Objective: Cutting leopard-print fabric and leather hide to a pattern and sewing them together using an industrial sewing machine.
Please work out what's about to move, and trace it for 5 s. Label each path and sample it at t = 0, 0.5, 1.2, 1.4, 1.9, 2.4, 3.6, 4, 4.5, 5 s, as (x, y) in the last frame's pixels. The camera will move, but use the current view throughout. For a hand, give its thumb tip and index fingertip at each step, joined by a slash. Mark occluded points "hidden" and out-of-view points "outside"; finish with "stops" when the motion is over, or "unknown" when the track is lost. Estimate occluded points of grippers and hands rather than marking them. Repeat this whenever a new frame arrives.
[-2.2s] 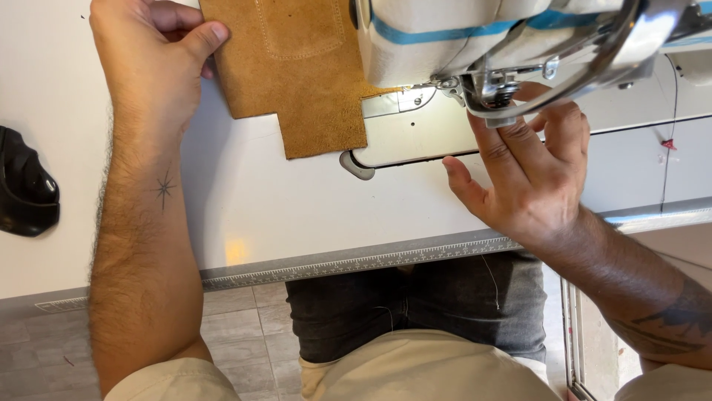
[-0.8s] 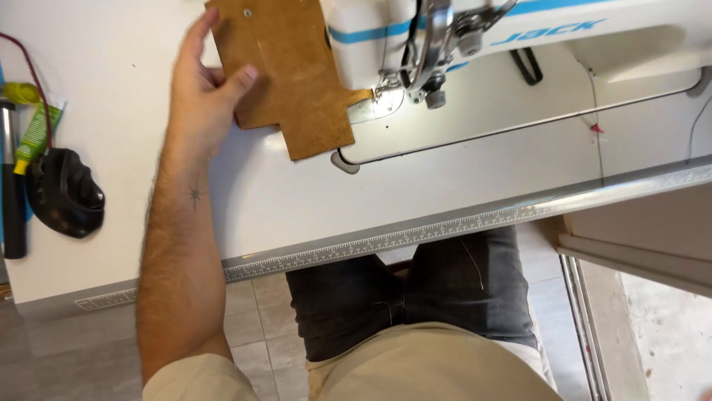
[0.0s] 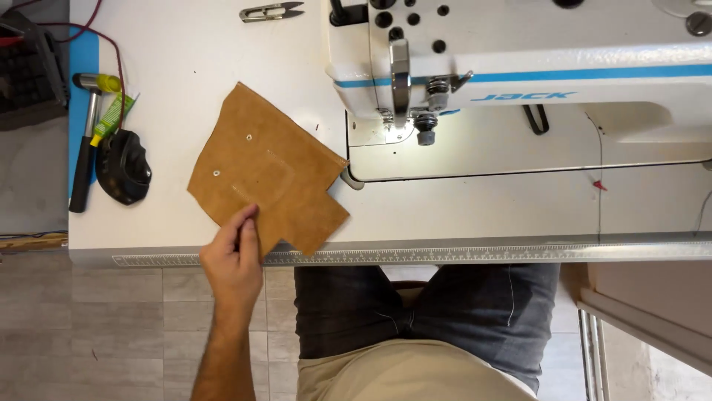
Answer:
tan leather piece with leopard patches: (267, 167) (230, 200) (214, 197) (214, 197) (235, 193) (231, 191) (278, 234) (294, 231) stops
black thread snips: (536, 117) (536, 117) (508, 138) (465, 164) (372, 197) (353, 187) (315, 289) (408, 235) (366, 186) (364, 186)
left hand: (245, 221)/(252, 204) (224, 248)/(196, 227) (299, 179)/(323, 167) (296, 185)/(323, 166) (341, 176)/(343, 153) (336, 172)/(333, 152) (313, 172)/(323, 149) (358, 190)/(357, 181) (359, 177)/(355, 169) (358, 175)/(352, 167)

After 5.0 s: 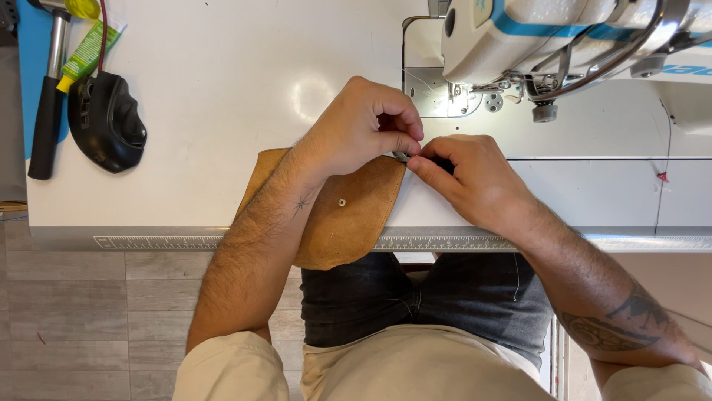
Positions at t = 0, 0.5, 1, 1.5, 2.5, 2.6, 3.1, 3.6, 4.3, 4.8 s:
tan leather piece with leopard patches: (337, 209) (337, 208) (322, 207) (359, 248) (296, 197) (299, 203) (303, 200) (303, 212) (298, 212) outside
black thread snips: (432, 163) (531, 139) (566, 118) (566, 118) (566, 118) (566, 118) (566, 118) (566, 118) (566, 118) hidden
left hand: (425, 149)/(422, 140) (413, 156)/(429, 142) (268, 189)/(218, 150) (390, 320)/(400, 298) (154, 195)/(147, 185) (156, 198)/(136, 183) (154, 212)/(144, 197) (157, 209)/(146, 197) (186, 220)/(145, 199) outside
right hand: (412, 155)/(417, 166) (512, 138)/(529, 131) (414, 220)/(427, 191) (380, 281)/(372, 259) (406, 124)/(399, 115) (409, 135)/(411, 113) (440, 230)/(427, 208) (419, 201)/(402, 175) (380, 171)/(369, 90) unknown

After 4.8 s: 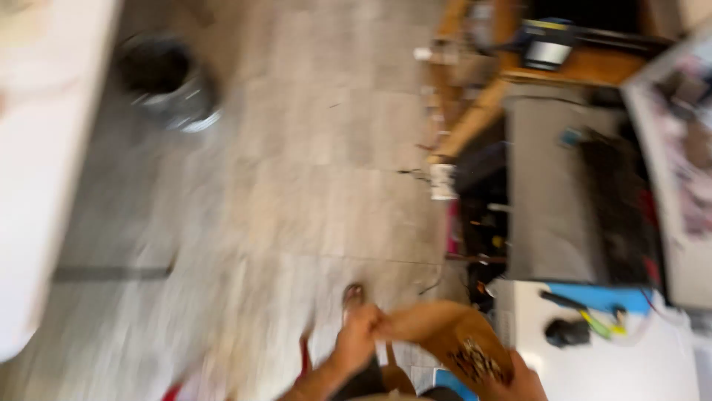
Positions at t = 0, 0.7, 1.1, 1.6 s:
tan leather piece with leopard patches: (451, 338) (273, 234) (186, 185) outside
left hand: (389, 330)/(389, 331) (179, 265)/(173, 284) (121, 247)/(122, 257) outside

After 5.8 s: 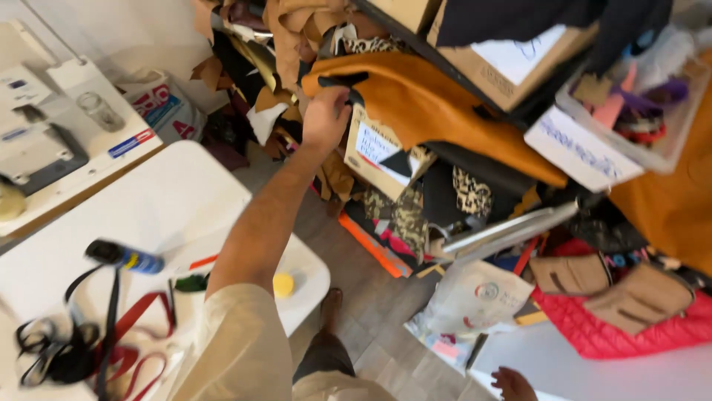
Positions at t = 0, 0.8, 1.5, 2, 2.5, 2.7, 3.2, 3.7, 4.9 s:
leopard-print hide: (365, 45) (355, 48) (357, 35) (310, 22) outside (245, 115) outside outside hidden
left hand: (349, 107)/(347, 92) (410, 50)/(402, 45) (353, 52)/(355, 42) (267, 61)/(266, 50) (168, 24)/outside (128, 22)/(110, 36) outside outside unknown
right hand: (503, 359)/(503, 353) (398, 121)/(406, 96) (388, 128)/(400, 99) (393, 127)/(402, 105) (395, 116)/(406, 99) (368, 170)/(355, 143) outside outside outside

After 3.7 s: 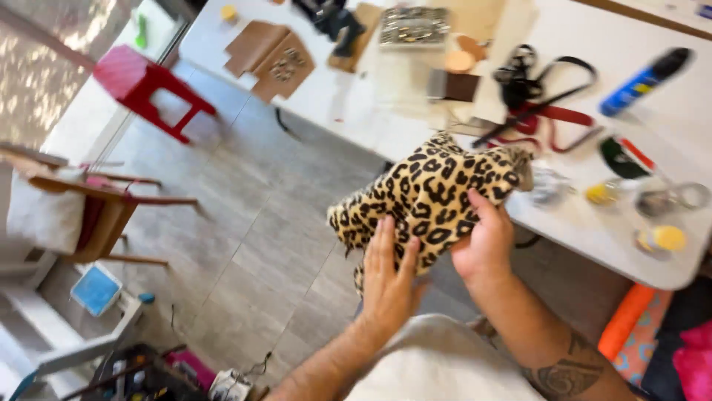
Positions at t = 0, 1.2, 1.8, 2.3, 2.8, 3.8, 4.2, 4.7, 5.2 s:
leopard-print hide: (428, 200) outside outside outside outside outside outside outside outside
small jar with yellow lid: (228, 14) (228, 14) (228, 14) (228, 14) outside outside stops
left hand: (422, 265)/(415, 235) (65, 76)/(76, 53) (98, 20)/(90, 15) outside (226, 5)/(238, 3) outside outside outside outside
right hand: (468, 186)/(475, 177) outside/(207, 3) outside (197, 6)/(219, 13) outside/(144, 15) outside outside outside outside

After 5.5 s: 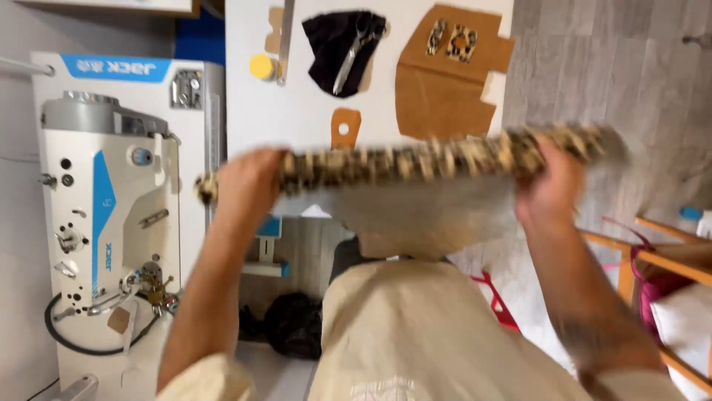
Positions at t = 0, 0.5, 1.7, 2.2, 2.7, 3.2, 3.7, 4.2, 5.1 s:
leopard-print hide: (406, 173) (358, 127) (380, 116) (372, 126) (401, 135) (384, 133) (387, 136) (396, 134) (390, 112)
left hand: (284, 160)/(286, 153) (291, 129)/(289, 104) (310, 120)/(316, 88) (281, 74)/(290, 67) (238, 158)/(239, 150) (294, 195)/(265, 174) (333, 161)/(325, 116) (296, 137)/(304, 119) (349, 258)/(343, 233)
right hand: (537, 140)/(540, 136) (442, 150)/(441, 153) (444, 157)/(456, 167) (444, 168)/(446, 166) (511, 107)/(515, 110) (457, 156)/(470, 138) (470, 173)/(496, 162) (463, 146)/(480, 143) (447, 51)/(452, 30)

